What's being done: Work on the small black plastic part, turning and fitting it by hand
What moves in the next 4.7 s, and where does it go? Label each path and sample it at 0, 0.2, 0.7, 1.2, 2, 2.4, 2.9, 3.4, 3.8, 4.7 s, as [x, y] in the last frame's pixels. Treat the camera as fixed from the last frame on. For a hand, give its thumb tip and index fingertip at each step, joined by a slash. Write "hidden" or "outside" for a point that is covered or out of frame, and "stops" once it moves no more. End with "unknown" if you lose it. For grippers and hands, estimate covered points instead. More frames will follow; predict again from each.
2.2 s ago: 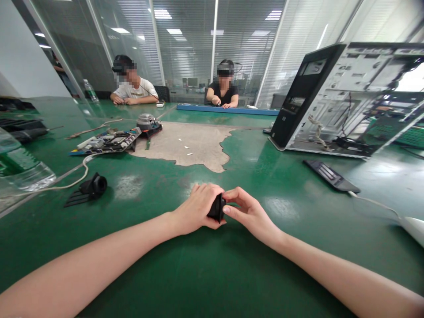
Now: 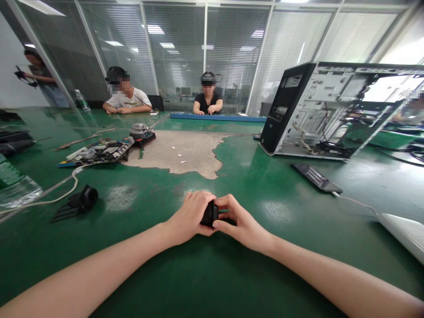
left hand: [213, 226]/[217, 201] [214, 226]/[218, 201] [213, 227]/[217, 203] [211, 226]/[217, 204] [212, 224]/[216, 201] [216, 222]/[214, 201] stops
right hand: [216, 222]/[216, 210] [215, 217]/[218, 208] [215, 218]/[217, 211] [215, 223]/[216, 210] [215, 216]/[217, 208] [215, 217]/[216, 206] [214, 211]/[214, 206] [215, 213]/[215, 206] [217, 221]/[216, 210] [215, 224]/[213, 206]

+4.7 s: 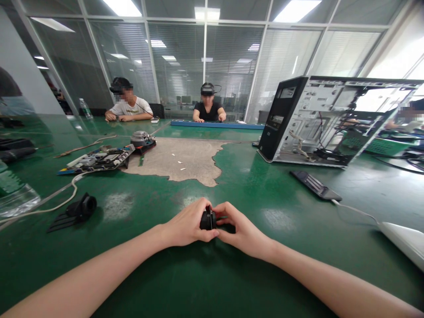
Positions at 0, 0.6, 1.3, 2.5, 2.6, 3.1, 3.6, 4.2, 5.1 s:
left hand: [218, 233]/[212, 214] [218, 233]/[212, 214] [217, 233]/[212, 214] [216, 237]/[215, 203] [217, 234]/[214, 203] [216, 234]/[214, 204] [210, 232]/[216, 205] [206, 228]/[215, 205] [207, 229]/[214, 205]
right hand: [215, 234]/[213, 215] [217, 236]/[212, 219] [224, 230]/[217, 215] [217, 231]/[220, 215] [218, 223]/[219, 214] [218, 228]/[218, 213] [216, 228]/[215, 212] [214, 225]/[213, 214] [213, 217]/[213, 210]

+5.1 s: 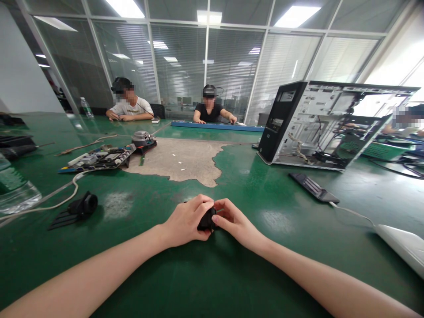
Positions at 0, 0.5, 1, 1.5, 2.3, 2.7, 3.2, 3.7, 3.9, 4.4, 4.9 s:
black plastic housing: [206, 220] [206, 221] [207, 227] [211, 224] [211, 222] [213, 224] stops
black plastic ring nut: [215, 217] [214, 218] [214, 223] [220, 220] [219, 217] [221, 219] [222, 218] [222, 220] stops
left hand: [208, 228]/[215, 205] [206, 229]/[214, 205] [204, 235]/[214, 212] [211, 233]/[219, 206] [213, 231]/[219, 205] [215, 232]/[222, 207] [215, 234]/[223, 207] [214, 234]/[222, 207] [214, 235]/[223, 208] stops
right hand: [214, 216]/[214, 210] [213, 223]/[213, 214] [211, 229]/[210, 219] [219, 226]/[220, 217] [220, 225]/[219, 213] [221, 220]/[221, 213] [221, 220]/[221, 215] [222, 227]/[223, 216] stops

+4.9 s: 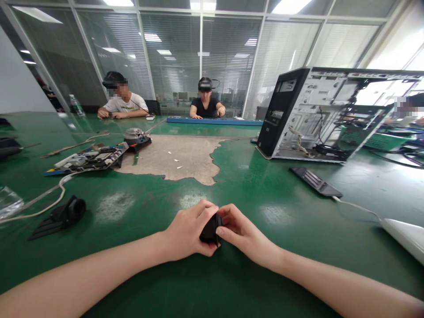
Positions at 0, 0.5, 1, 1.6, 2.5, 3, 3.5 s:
black plastic housing: [210, 230] [210, 230] [210, 231] [210, 230] [206, 240] stops
black plastic ring nut: [219, 226] [220, 226] [220, 227] [220, 226] [217, 237] stops
left hand: [213, 241]/[220, 211] [214, 241]/[221, 211] [214, 242]/[220, 212] [214, 242]/[221, 211] [207, 250]/[218, 218] stops
right hand: [218, 228]/[218, 220] [220, 227]/[220, 219] [221, 226]/[222, 220] [220, 226]/[220, 219] [217, 250]/[216, 230] [217, 247]/[216, 228] [218, 246]/[218, 234]

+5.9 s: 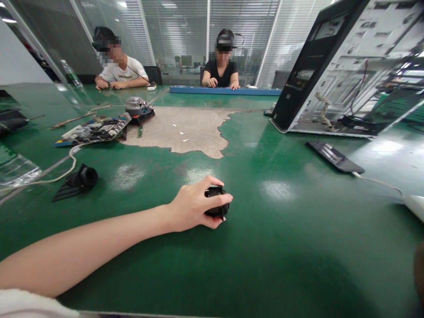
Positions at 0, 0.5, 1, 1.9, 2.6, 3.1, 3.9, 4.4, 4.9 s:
black plastic housing: [215, 202] [216, 203] [215, 203] [217, 205] [214, 199] [209, 182] [209, 181] [210, 180] [213, 176]
black plastic ring nut: [227, 205] [228, 206] [228, 206] [227, 204] [225, 195] [218, 181] [218, 179] [220, 177] [222, 174]
left hand: [219, 215]/[230, 200] [219, 215]/[230, 200] [219, 215]/[230, 199] [220, 218]/[227, 187] [219, 211]/[223, 182] [213, 195]/[217, 169] [213, 193]/[217, 167] [215, 192]/[219, 167] [217, 188]/[222, 164]

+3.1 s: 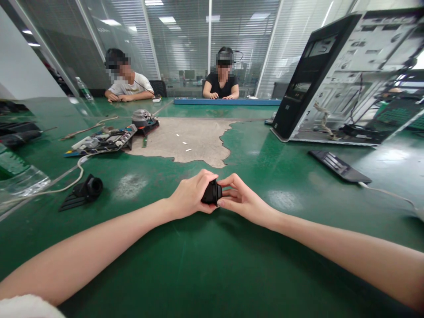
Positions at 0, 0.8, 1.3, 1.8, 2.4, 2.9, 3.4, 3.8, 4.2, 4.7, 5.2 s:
black plastic housing: [211, 193] [210, 191] [212, 190] [215, 186] [215, 187] [216, 186] [193, 177] [217, 190] [217, 191] [217, 194] [217, 194]
black plastic ring nut: [219, 192] [219, 189] [221, 188] [224, 184] [224, 184] [224, 184] [235, 177] [225, 187] stops
left hand: [214, 206]/[218, 180] [215, 204]/[219, 178] [217, 202]/[221, 177] [219, 198]/[223, 175] [219, 199]/[223, 174] [219, 199]/[224, 174] [201, 187]/[198, 169] [222, 202]/[227, 178] [221, 203]/[227, 178] [223, 207]/[230, 176] [222, 204]/[229, 182]
right hand: [222, 203]/[223, 191] [220, 193]/[221, 185] [222, 191]/[224, 185] [225, 192]/[228, 183] [224, 189]/[226, 181] [224, 194]/[228, 181] [232, 181]/[237, 172] [222, 195]/[225, 182] [223, 195]/[227, 185] [225, 195]/[228, 187] [227, 190]/[229, 188]

